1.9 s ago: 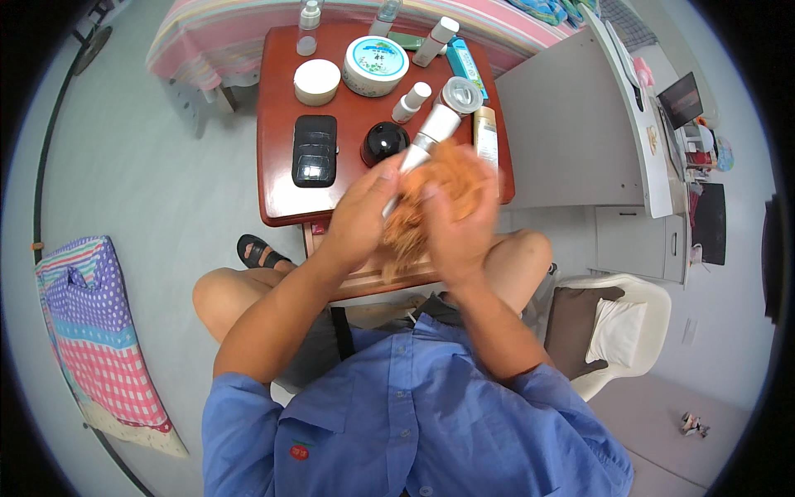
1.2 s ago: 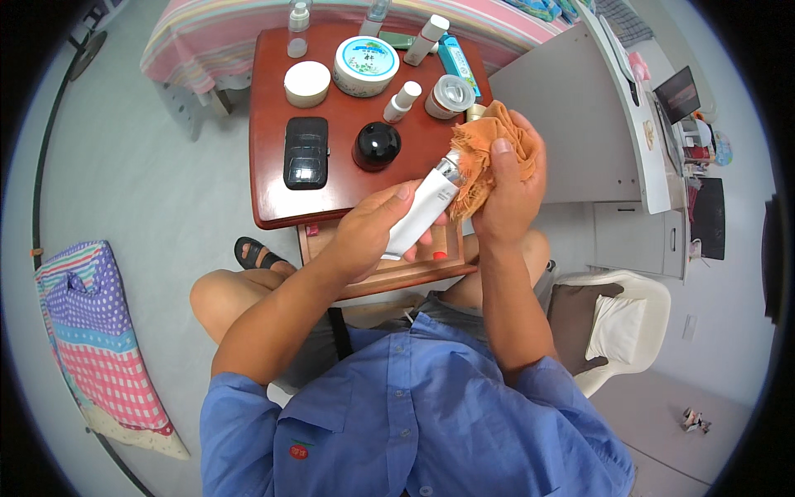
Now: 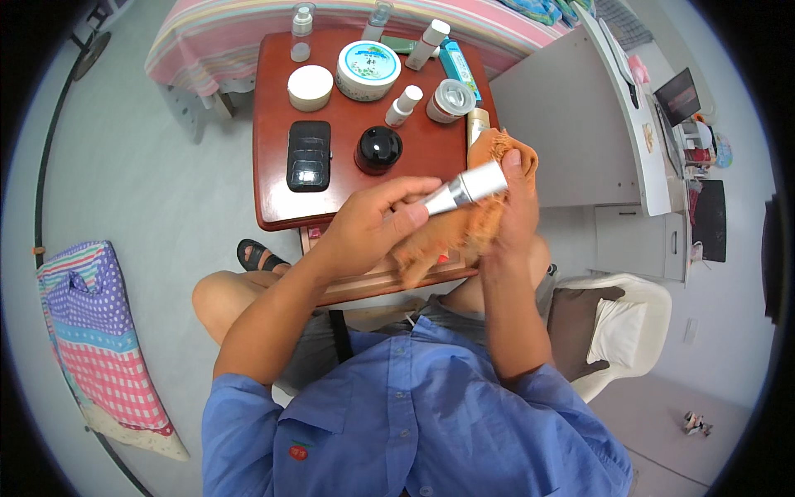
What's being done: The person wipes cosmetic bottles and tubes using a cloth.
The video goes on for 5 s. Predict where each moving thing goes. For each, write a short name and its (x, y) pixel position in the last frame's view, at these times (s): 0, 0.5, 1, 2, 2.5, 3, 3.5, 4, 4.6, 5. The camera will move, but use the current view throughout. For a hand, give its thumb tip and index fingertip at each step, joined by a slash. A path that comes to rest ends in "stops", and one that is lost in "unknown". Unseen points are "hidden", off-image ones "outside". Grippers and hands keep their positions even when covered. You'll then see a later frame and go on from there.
white cosmetic tube with silver band: (441, 200) (411, 181) (409, 171) (373, 161) (374, 154) (391, 164) (416, 182) (415, 172) (427, 197) (415, 170)
orange frayed cloth: (470, 217) (453, 170) (400, 210) (404, 224) (412, 216) (445, 160) (479, 146) (441, 203) (481, 174) (426, 178)
left hand: (423, 211)/(437, 184) (390, 180)/(411, 171) (373, 169)/(399, 185) (378, 161)/(379, 145) (373, 152)/(389, 147) (362, 154)/(395, 146) (383, 162)/(421, 162) (416, 199)/(405, 147) (418, 219)/(424, 170) (406, 182)/(423, 167)
right hand: (514, 149)/(498, 140) (441, 164)/(479, 132) (393, 215)/(412, 174) (399, 222)/(413, 182) (395, 207)/(421, 179) (429, 158)/(465, 122) (468, 134)/(499, 100) (457, 155)/(446, 132) (516, 166)/(493, 127) (438, 192)/(467, 159)

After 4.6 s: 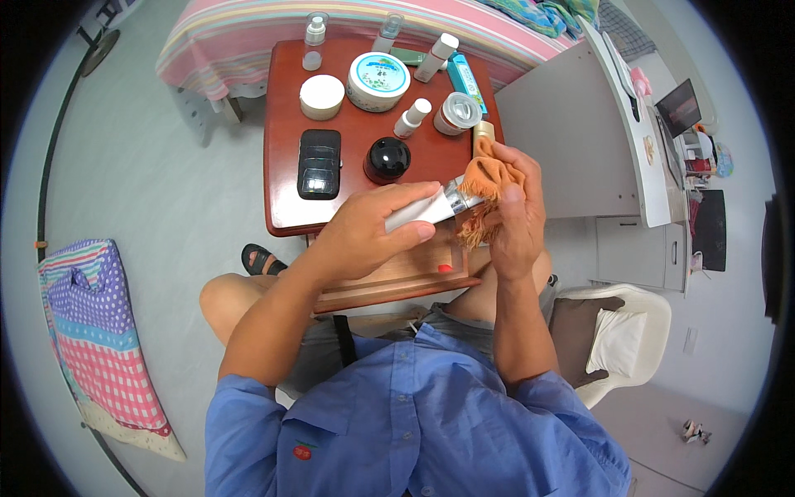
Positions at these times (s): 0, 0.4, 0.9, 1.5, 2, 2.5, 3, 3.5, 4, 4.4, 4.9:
white cosmetic tube with silver band: (435, 207) (424, 181) (415, 184) (368, 140) (380, 147) (397, 165) (439, 213) (430, 197) (434, 194) (442, 212) (405, 161)
orange frayed cloth: (487, 186) (434, 189) (436, 178) (384, 235) (389, 240) (395, 219) (481, 210) (471, 193) (458, 204) (489, 209) (403, 211)
left hand: (425, 228)/(432, 181) (415, 192)/(431, 178) (403, 184)/(425, 185) (361, 150)/(383, 134) (372, 154)/(394, 139) (380, 169)/(409, 170) (416, 192)/(446, 220) (425, 222)/(420, 167) (425, 210)/(430, 214) (430, 220)/(431, 198) (390, 177)/(412, 183)
right hand: (521, 179)/(499, 142) (445, 203)/(474, 172) (435, 186)/(466, 157) (372, 236)/(395, 203) (381, 232)/(401, 202) (393, 219)/(416, 185) (507, 168)/(467, 139) (452, 181)/(456, 159) (442, 194)/(459, 162) (518, 163)/(489, 151) (418, 220)/(432, 171)

